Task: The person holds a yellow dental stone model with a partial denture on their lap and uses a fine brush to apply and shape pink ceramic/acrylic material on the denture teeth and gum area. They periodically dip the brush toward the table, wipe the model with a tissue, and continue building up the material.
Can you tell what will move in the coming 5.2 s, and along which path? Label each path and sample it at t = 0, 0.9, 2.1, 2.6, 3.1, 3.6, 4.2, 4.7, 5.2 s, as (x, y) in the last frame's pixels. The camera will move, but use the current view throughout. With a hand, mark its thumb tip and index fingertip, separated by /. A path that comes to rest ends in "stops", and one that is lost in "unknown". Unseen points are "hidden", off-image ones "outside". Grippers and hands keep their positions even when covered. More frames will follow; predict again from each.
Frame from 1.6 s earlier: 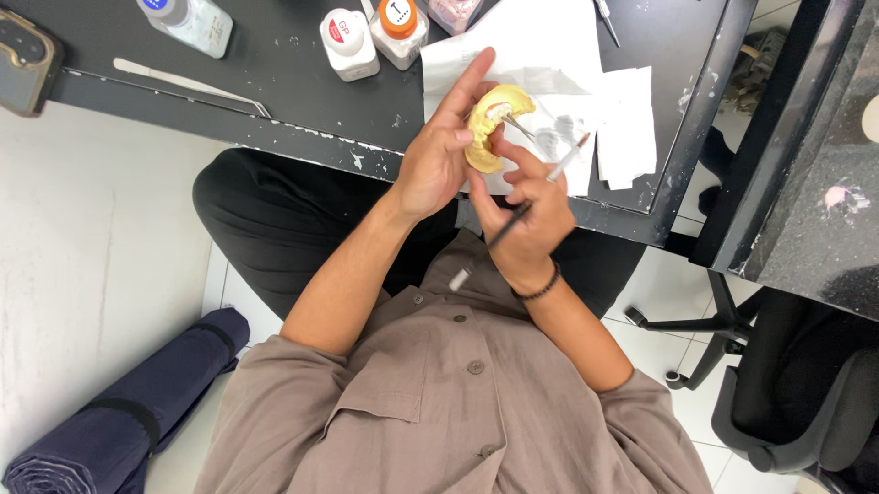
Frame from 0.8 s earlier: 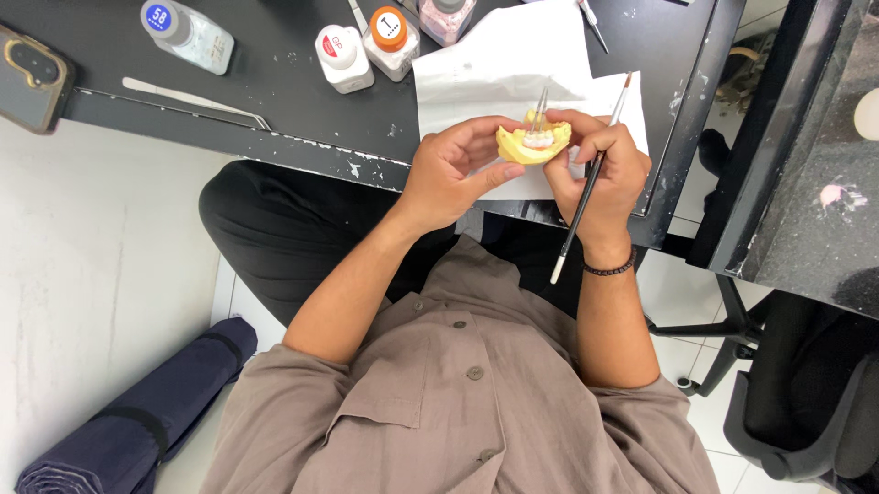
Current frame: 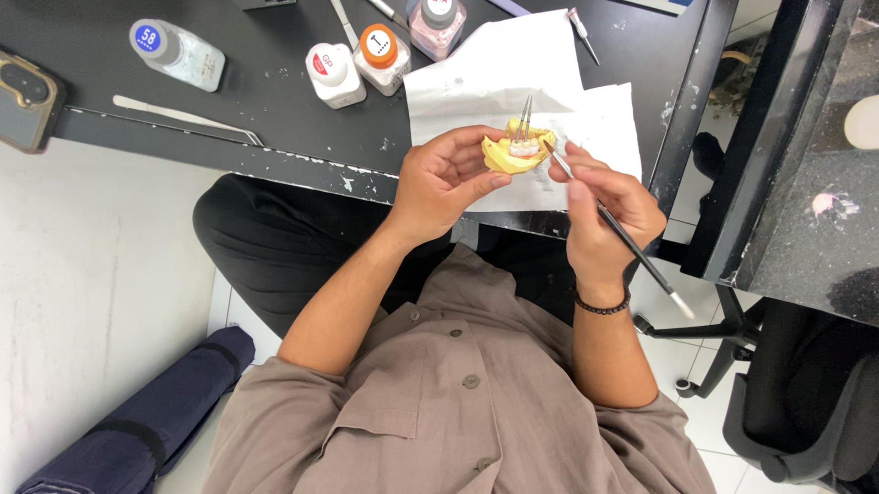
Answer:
fine black brush with white end: (618, 228) (612, 242) (612, 242) (611, 242) (609, 243) (603, 248) stops
right hand: (571, 178)/(580, 175) (557, 174)/(577, 183) stops

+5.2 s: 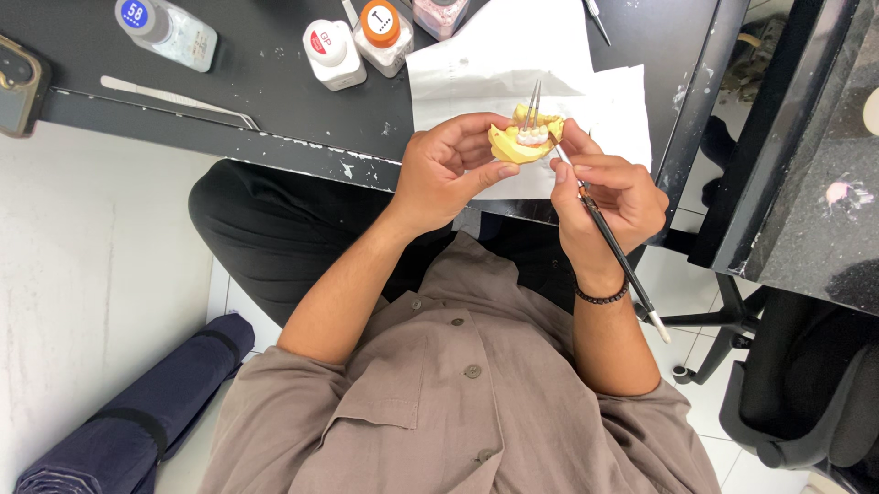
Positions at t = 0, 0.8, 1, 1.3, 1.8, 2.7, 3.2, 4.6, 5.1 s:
yellow dental stone model with pinned denture: (526, 137) (526, 137) (525, 138) (525, 139) (525, 140) (528, 140) (527, 139) (501, 140) (498, 137)
fine black brush with white end: (608, 236) (609, 235) (611, 234) (606, 240) (599, 241) (607, 247) (592, 245) hidden hidden
left hand: (510, 168)/(509, 121) (509, 169)/(511, 121) (510, 169)/(511, 122) (510, 170)/(509, 125) (510, 170)/(509, 125) (512, 171)/(511, 122) (514, 173)/(511, 124) (489, 168)/(489, 125) (487, 165)/(483, 122)

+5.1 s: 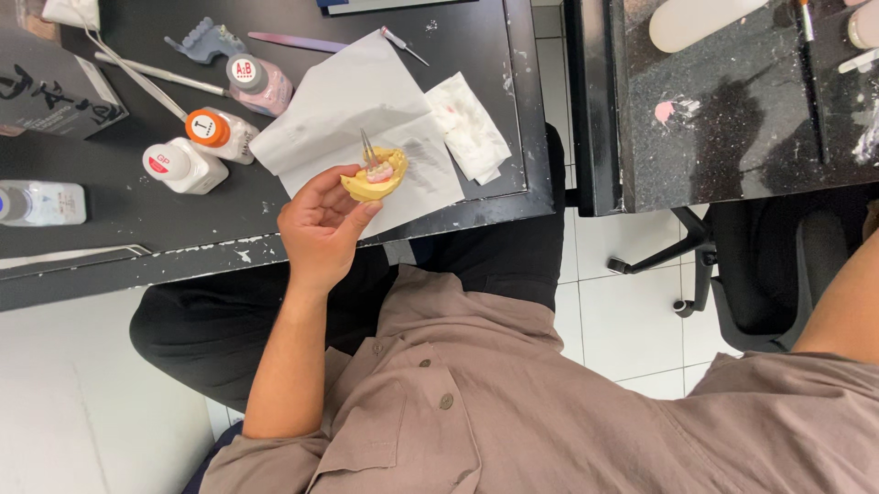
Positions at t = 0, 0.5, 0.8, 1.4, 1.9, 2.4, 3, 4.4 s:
fine black brush with white end: hidden hidden (530, 196) (555, 195) (498, 213) (472, 230) (481, 229) (490, 231)
left hand: (376, 202)/(355, 167) (378, 200)/(360, 162) (380, 197)/(363, 161) (382, 199)/(364, 161) (387, 200)/(370, 163) (389, 204)/(372, 167) stops

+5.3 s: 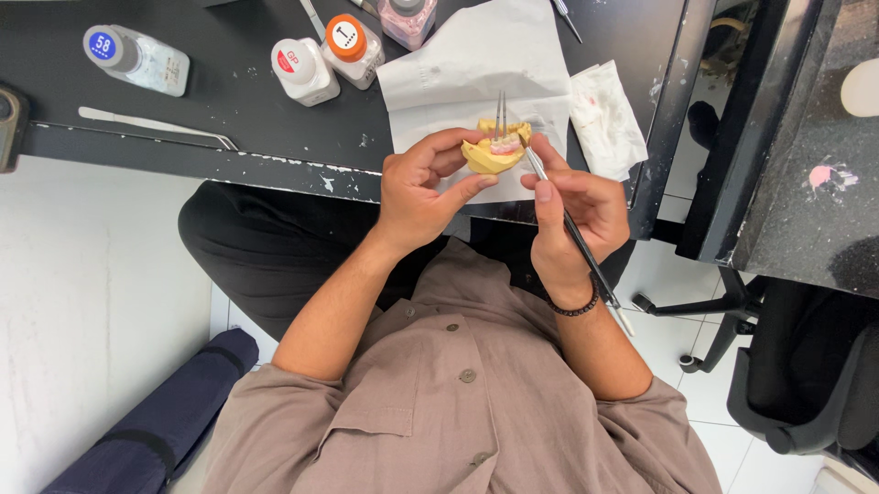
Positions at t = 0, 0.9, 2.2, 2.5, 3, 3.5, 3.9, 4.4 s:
fine black brush with white end: (575, 235) (569, 244) (570, 249) stops
right hand: (543, 178)/(560, 182) (528, 181)/(544, 193) (530, 182)/(549, 193) (529, 186)/(550, 196) (525, 186)/(545, 198) stops

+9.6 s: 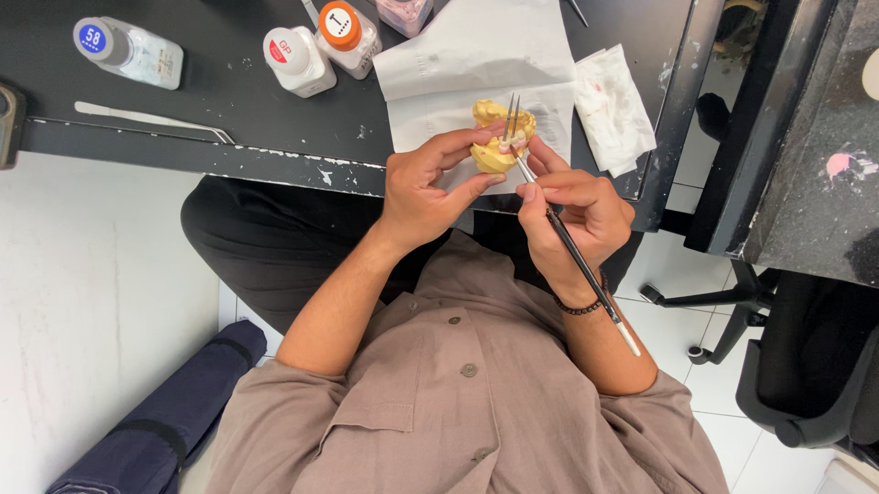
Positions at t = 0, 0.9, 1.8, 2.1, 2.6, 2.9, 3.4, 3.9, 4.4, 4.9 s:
yellow dental stone model with pinned denture: (503, 137) (500, 141) (500, 142) (501, 142) (499, 145) (490, 157) (496, 144) (492, 133) (487, 170) (490, 178)
fine black brush with white end: (574, 251) (585, 242) (587, 246) (591, 244) (616, 241) (560, 199) (549, 206) (549, 235) (600, 253) (578, 288)
left hand: (494, 176)/(487, 132) (489, 177)/(480, 128) (489, 179)/(481, 130) (489, 179)/(480, 131) (486, 178)/(479, 130) (460, 169)/(472, 117) (494, 193)/(477, 82) (483, 171)/(481, 84) (505, 186)/(514, 141) (505, 192)/(515, 143)
right hand: (527, 182)/(549, 188) (539, 177)/(560, 183) (547, 177)/(568, 189) (548, 176)/(570, 188) (592, 171)/(601, 173) (503, 185)/(544, 128) (509, 175)/(532, 158) (508, 197)/(538, 182) (558, 206)/(574, 197) (524, 229)/(547, 236)

